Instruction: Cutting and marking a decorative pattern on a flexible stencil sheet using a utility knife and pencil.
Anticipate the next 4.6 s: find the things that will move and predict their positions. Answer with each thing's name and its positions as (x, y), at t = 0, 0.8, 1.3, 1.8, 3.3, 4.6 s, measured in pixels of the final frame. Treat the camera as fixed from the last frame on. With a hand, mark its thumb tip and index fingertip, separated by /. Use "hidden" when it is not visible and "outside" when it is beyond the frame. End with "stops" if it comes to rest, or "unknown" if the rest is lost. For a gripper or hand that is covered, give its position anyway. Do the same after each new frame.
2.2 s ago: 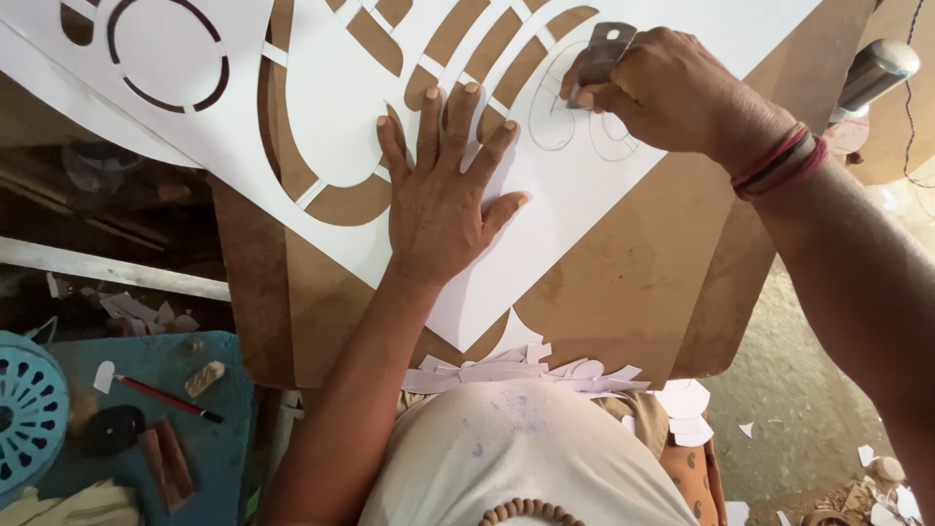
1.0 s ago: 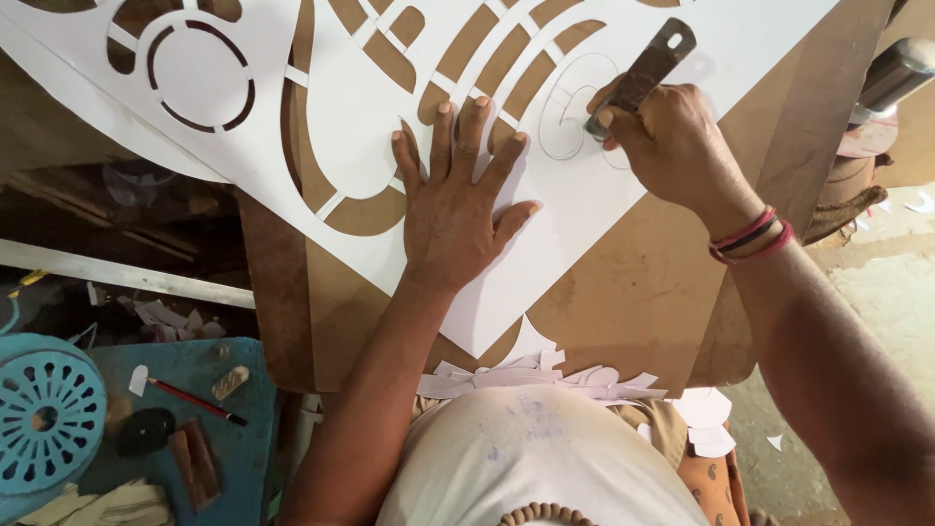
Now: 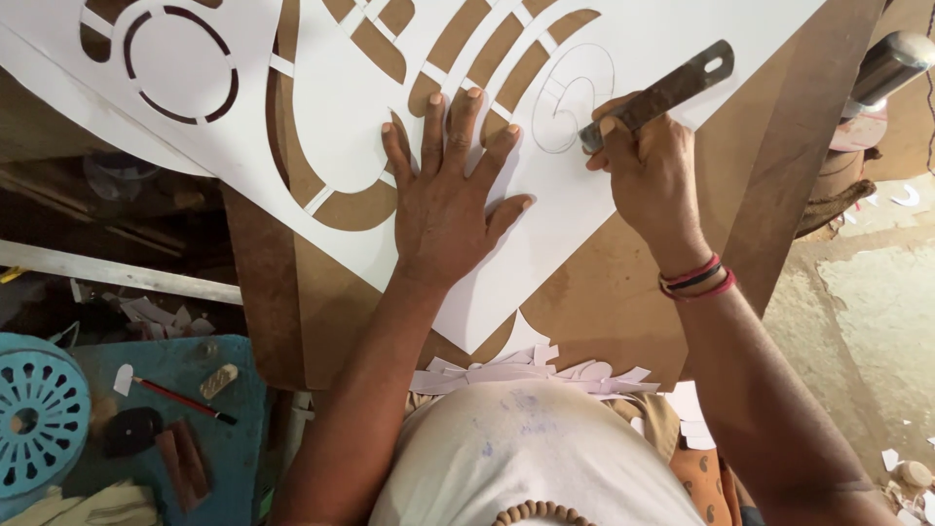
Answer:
flat metal utility knife: (657, 96) (662, 117) (662, 128) (770, 134) (490, 87) (513, 74)
white cut-out stencil sheet: (441, 94) (441, 94) (441, 94) (441, 94) (338, 138) (358, 136)
left hand: (534, 199)/(514, 129) (532, 201)/(512, 130) (531, 202)/(512, 132) (535, 209)/(517, 138) (449, 259)/(397, 195) (464, 213)/(425, 152)
right hand: (615, 125)/(600, 121) (614, 135)/(600, 133) (611, 139)/(595, 143) (714, 125)/(707, 115) (449, 120)/(444, 115) (468, 104)/(467, 87)

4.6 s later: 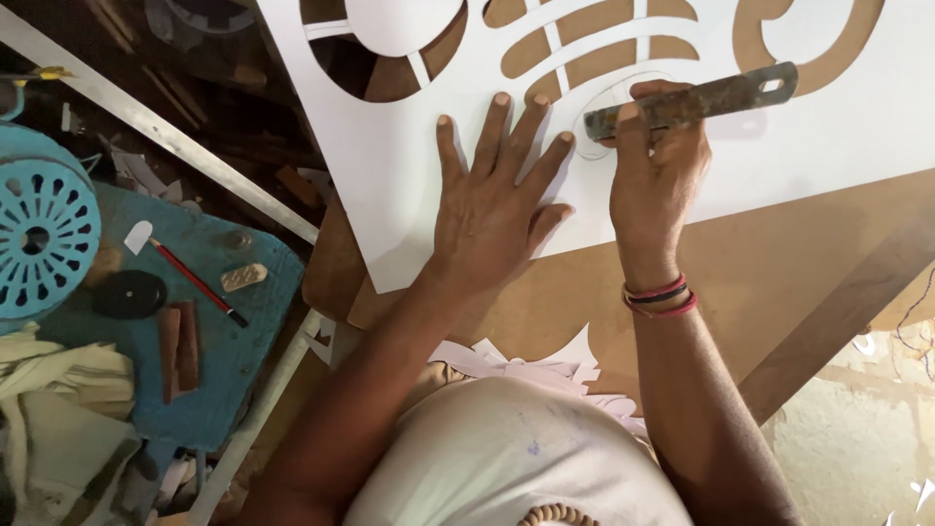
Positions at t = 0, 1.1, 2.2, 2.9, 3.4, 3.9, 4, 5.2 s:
flat metal utility knife: (691, 102) (660, 85) (632, 102) (622, 112) (616, 127) (612, 143) (612, 144) (619, 238)
left hand: (570, 210)/(567, 138) (571, 232)/(546, 136) (569, 234)/(550, 135) (569, 236)/(551, 138) (571, 237)/(552, 141) (570, 239)/(551, 144) (570, 240)/(551, 144) (573, 232)/(547, 142)
right hand: (631, 111)/(638, 96) (612, 108)/(609, 99) (602, 131)/(598, 128) (605, 141)/(612, 138) (608, 153)/(606, 144) (597, 164)/(592, 147) (597, 163)/(591, 146) (611, 206)/(602, 180)

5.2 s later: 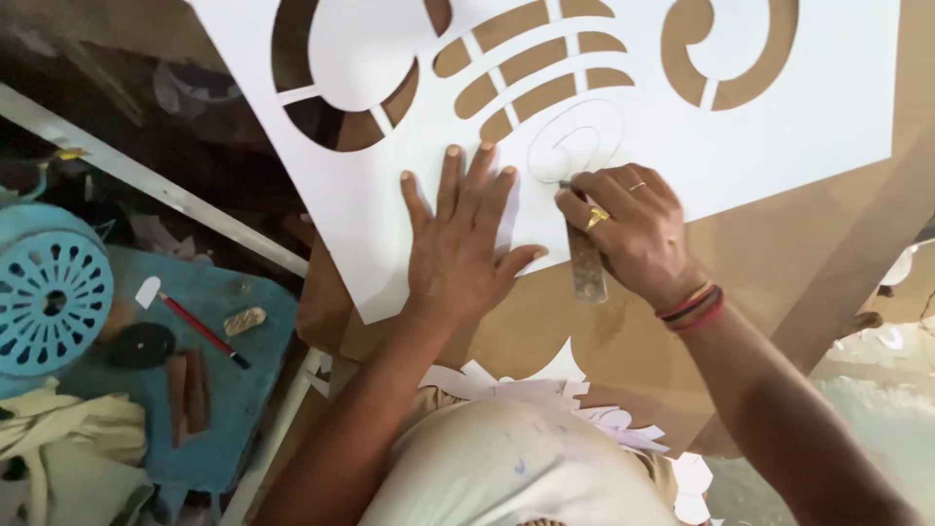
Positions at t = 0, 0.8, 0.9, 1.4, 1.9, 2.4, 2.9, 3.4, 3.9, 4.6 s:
flat metal utility knife: (584, 251) (618, 243) (654, 221) (690, 138) (676, 134) (649, 111) (625, 87) (618, 93) (638, 80) (621, 95)
left hand: (543, 250)/(506, 170) (543, 251)/(506, 173) (543, 248)/(507, 169) (568, 209)/(562, 132) (567, 217)/(561, 145) (569, 219)/(553, 145) (568, 222)/(552, 147) (566, 224)/(548, 148) stops
right hand: (573, 222)/(560, 200) (583, 212)/(581, 196) (603, 205)/(600, 189) (634, 139)/(638, 128) (621, 135)/(626, 123) (601, 111)/(597, 102) (593, 104)/(591, 103) (593, 115)/(591, 117) (599, 116)/(597, 115) (593, 126)/(595, 126)

